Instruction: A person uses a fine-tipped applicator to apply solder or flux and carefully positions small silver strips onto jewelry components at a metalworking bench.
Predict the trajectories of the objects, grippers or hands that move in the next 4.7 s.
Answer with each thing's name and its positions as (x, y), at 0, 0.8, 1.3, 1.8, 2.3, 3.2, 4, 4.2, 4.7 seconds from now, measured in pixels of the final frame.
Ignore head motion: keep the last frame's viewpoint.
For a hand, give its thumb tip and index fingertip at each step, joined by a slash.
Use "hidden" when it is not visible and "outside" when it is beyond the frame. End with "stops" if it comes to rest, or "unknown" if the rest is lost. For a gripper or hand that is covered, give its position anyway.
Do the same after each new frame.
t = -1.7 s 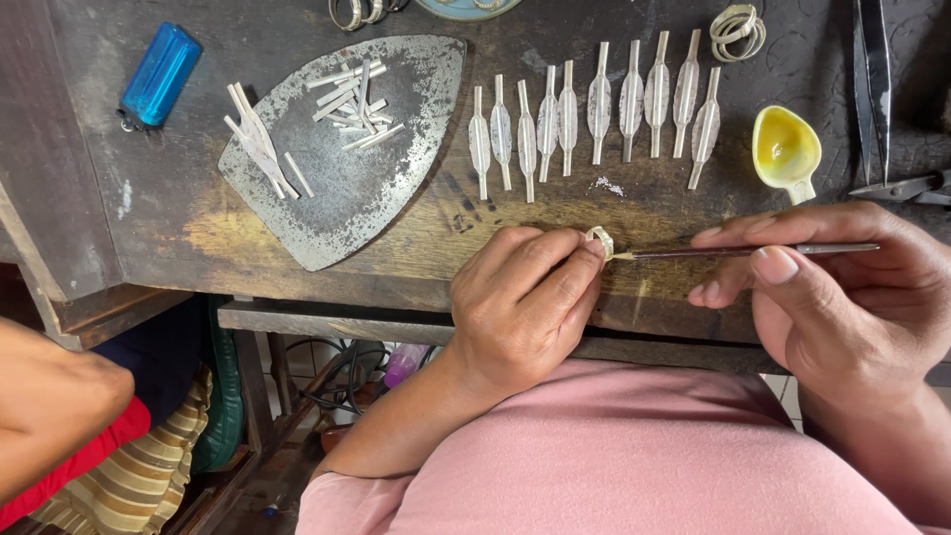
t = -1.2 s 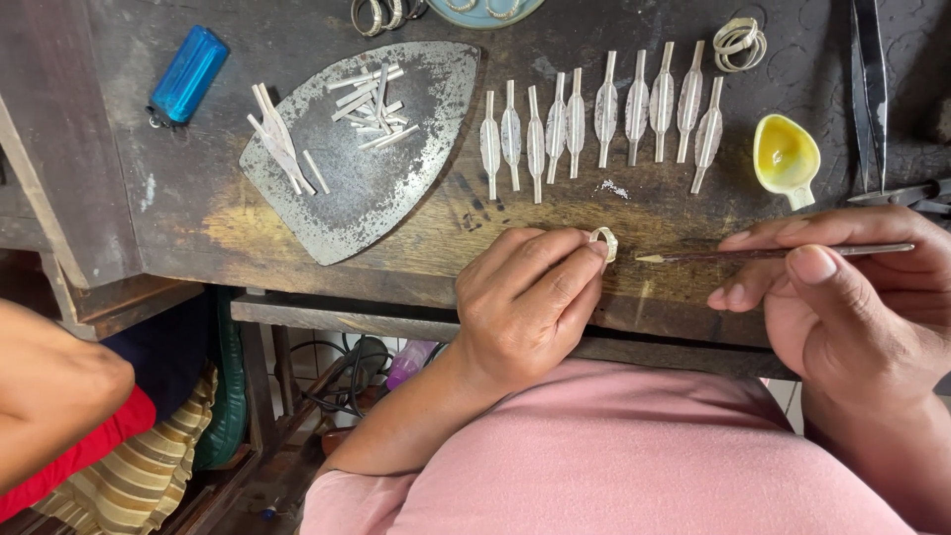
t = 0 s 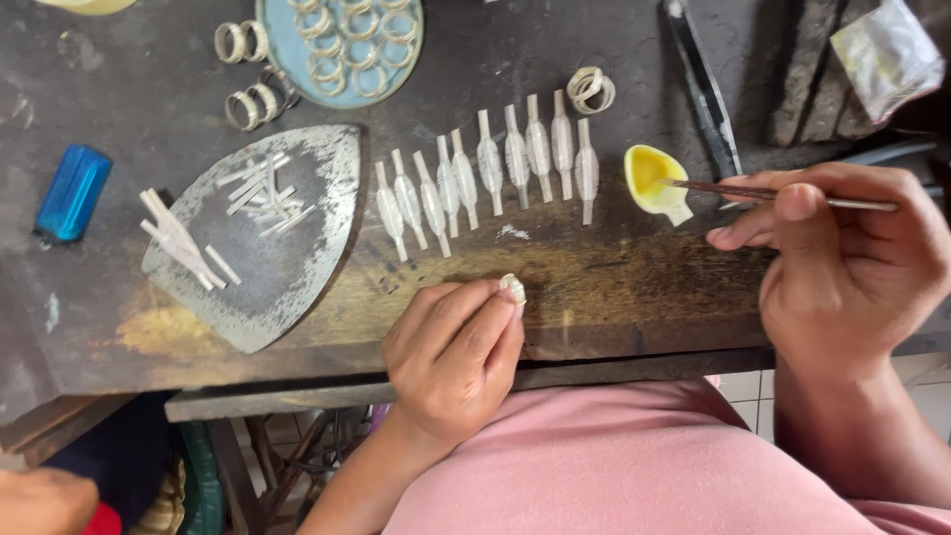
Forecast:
thin dark red fine-tipped brush: (779, 195) (622, 305) (620, 306) (634, 244) (613, 235) (633, 273) stops
left hand: (516, 291)/(516, 297) (498, 289)/(499, 299) (498, 285)/(500, 298) (496, 287)/(500, 296) (494, 288)/(494, 294) (497, 295)/(497, 308) stops
right hand: (803, 179)/(807, 184) (627, 307)/(615, 303) (625, 309)/(619, 299) (642, 246)/(650, 230) (617, 234)/(629, 229) (662, 276)/(651, 250) (647, 279)/(642, 252) (652, 280)/(645, 250) (657, 276)/(650, 251)

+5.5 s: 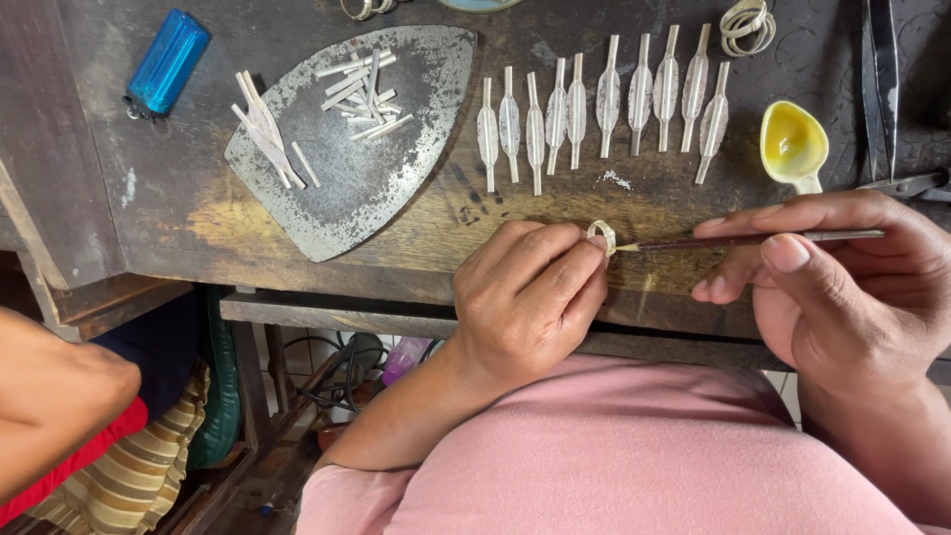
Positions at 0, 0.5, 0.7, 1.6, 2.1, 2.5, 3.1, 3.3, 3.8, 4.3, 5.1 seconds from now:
thin dark red fine-tipped brush: (749, 239) (745, 243) (742, 245) (712, 276) (717, 274) (806, 269) outside outside (938, 183) (781, 258) (745, 248)
left hand: (598, 238)/(600, 249) (599, 238)/(598, 248) (599, 237)/(598, 249) (602, 234)/(601, 246) (605, 236)/(604, 246) (608, 237)/(609, 249) (619, 231)/(619, 241) (616, 229)/(618, 236) (619, 231)/(617, 239) (604, 229)/(601, 244) (601, 227)/(601, 239)
right hand: (782, 247)/(771, 223) (774, 251)/(768, 228) (773, 253)/(770, 230) (716, 281)/(694, 280) (738, 286)/(694, 289) (855, 303)/(823, 266) outside outside outside (811, 263)/(806, 244) (769, 252)/(765, 241)

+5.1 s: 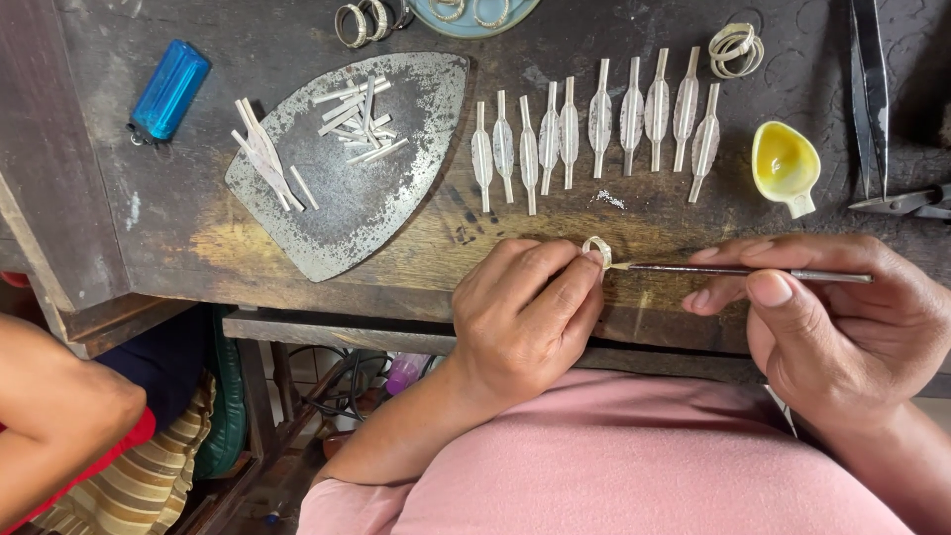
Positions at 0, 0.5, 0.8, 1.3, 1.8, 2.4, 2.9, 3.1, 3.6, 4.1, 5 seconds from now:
thin dark red fine-tipped brush: (740, 270) (744, 270) (762, 264) (745, 267) (766, 222) (741, 211) (745, 213) (774, 226) (738, 258) stops
right hand: (763, 276)/(760, 263) (770, 276)/(766, 264) (802, 269)/(786, 251) (777, 271)/(770, 257) (783, 221)/(786, 211) (749, 211)/(756, 202) (755, 211)/(760, 203) (799, 231)/(787, 221) (765, 270)/(757, 237) stops

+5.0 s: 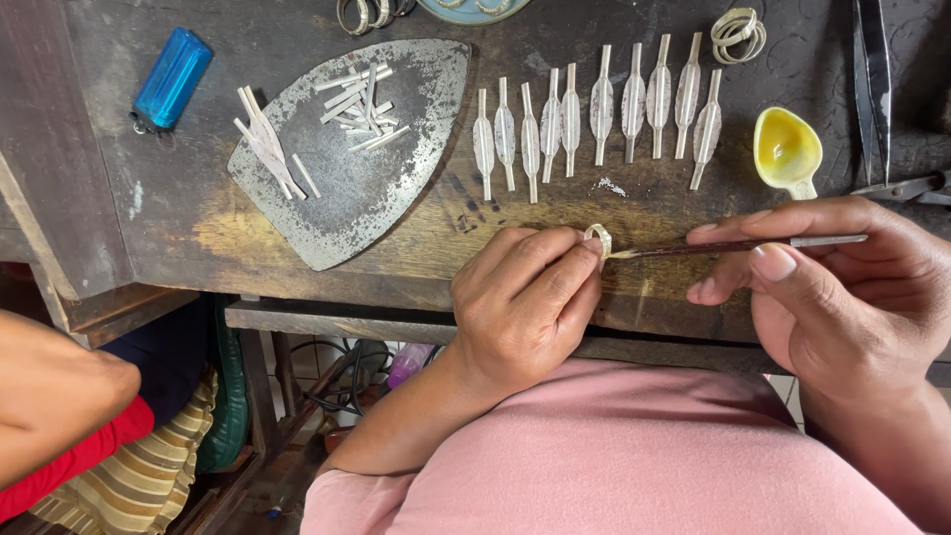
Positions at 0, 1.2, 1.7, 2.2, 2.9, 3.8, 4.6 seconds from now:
thin dark red fine-tipped brush: (739, 247) (759, 249) (744, 245) (799, 238) (785, 230) (775, 233) (742, 237)
right hand: (764, 256)/(758, 227) (799, 257)/(773, 233) (781, 252)/(766, 230) (842, 242)/(818, 225) (821, 225)/(800, 221) (810, 230)/(793, 228) (782, 239)/(762, 222)

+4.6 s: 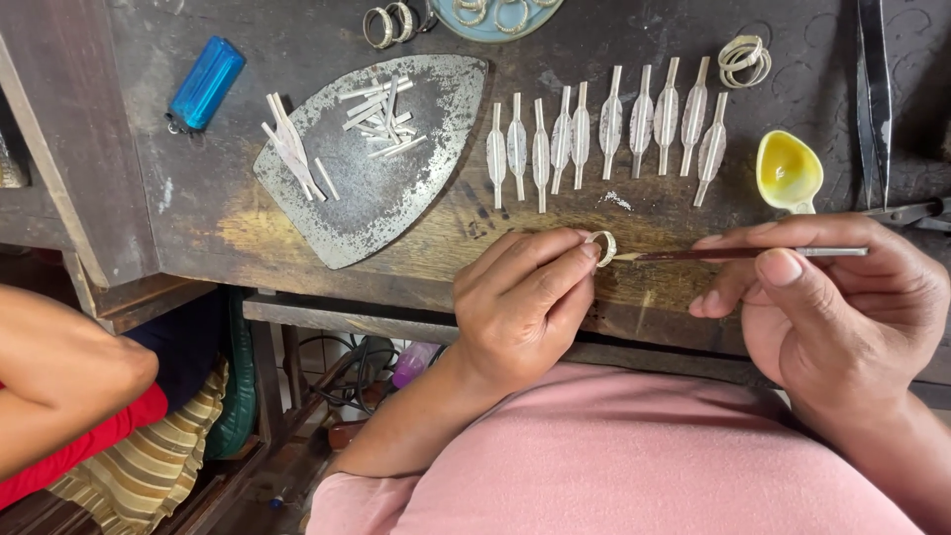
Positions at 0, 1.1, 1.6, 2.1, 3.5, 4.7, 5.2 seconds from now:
thin dark red fine-tipped brush: (741, 253) (876, 242) (882, 250) (907, 224) (935, 215) (716, 278) (715, 281)
pale silver ring: (602, 248) (593, 250) (584, 241) (571, 223) (591, 241) (589, 263) (589, 264)
left hand: (586, 245)/(594, 251) (587, 254)/(584, 258) (579, 245)/(575, 246) (570, 240)/(567, 235) (582, 250)/(582, 247) (574, 260)/(571, 266) (574, 260)/(571, 265)
right hand: (779, 256)/(762, 239) (929, 254)/(905, 242) (934, 262)/(905, 242) outside/(943, 232) outside/(931, 222) (741, 282)/(736, 272) (738, 285)/(736, 277)

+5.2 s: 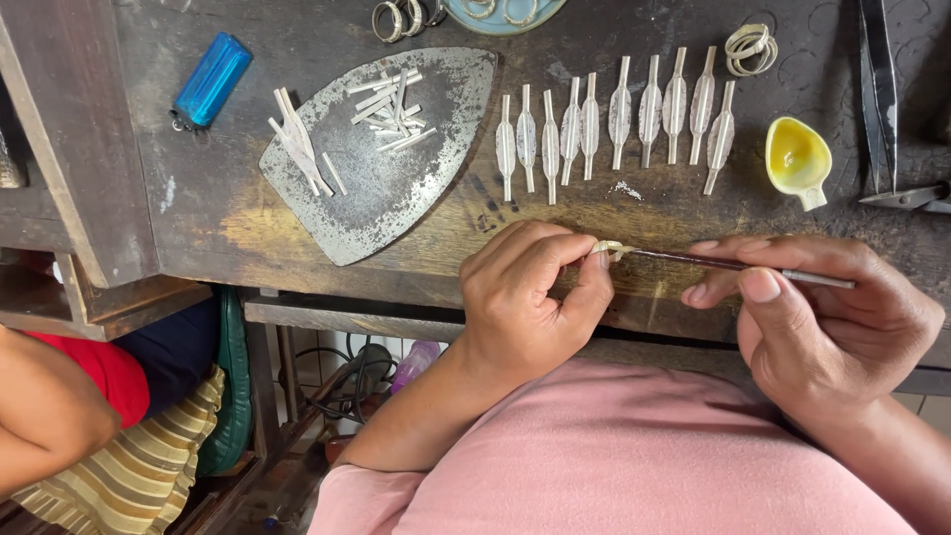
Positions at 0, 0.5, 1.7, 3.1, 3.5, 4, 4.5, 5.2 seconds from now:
thin dark red fine-tipped brush: (734, 265) (829, 256) (945, 196) (775, 255) (789, 260) (948, 194) (934, 193) (929, 204)
pale silver ring: (608, 248) (607, 241) (646, 234) (631, 237) stops
left hand: (592, 246)/(590, 249) (600, 239)/(597, 239) (633, 239)/(633, 237) (625, 240)/(621, 239) (626, 238)/(623, 235) (625, 233)/(632, 221) stops
right hand: (758, 266)/(754, 260) (891, 281)/(882, 253) outside (800, 257)/(796, 248) (826, 263)/(818, 252) outside (950, 184)/outside (946, 194)/outside

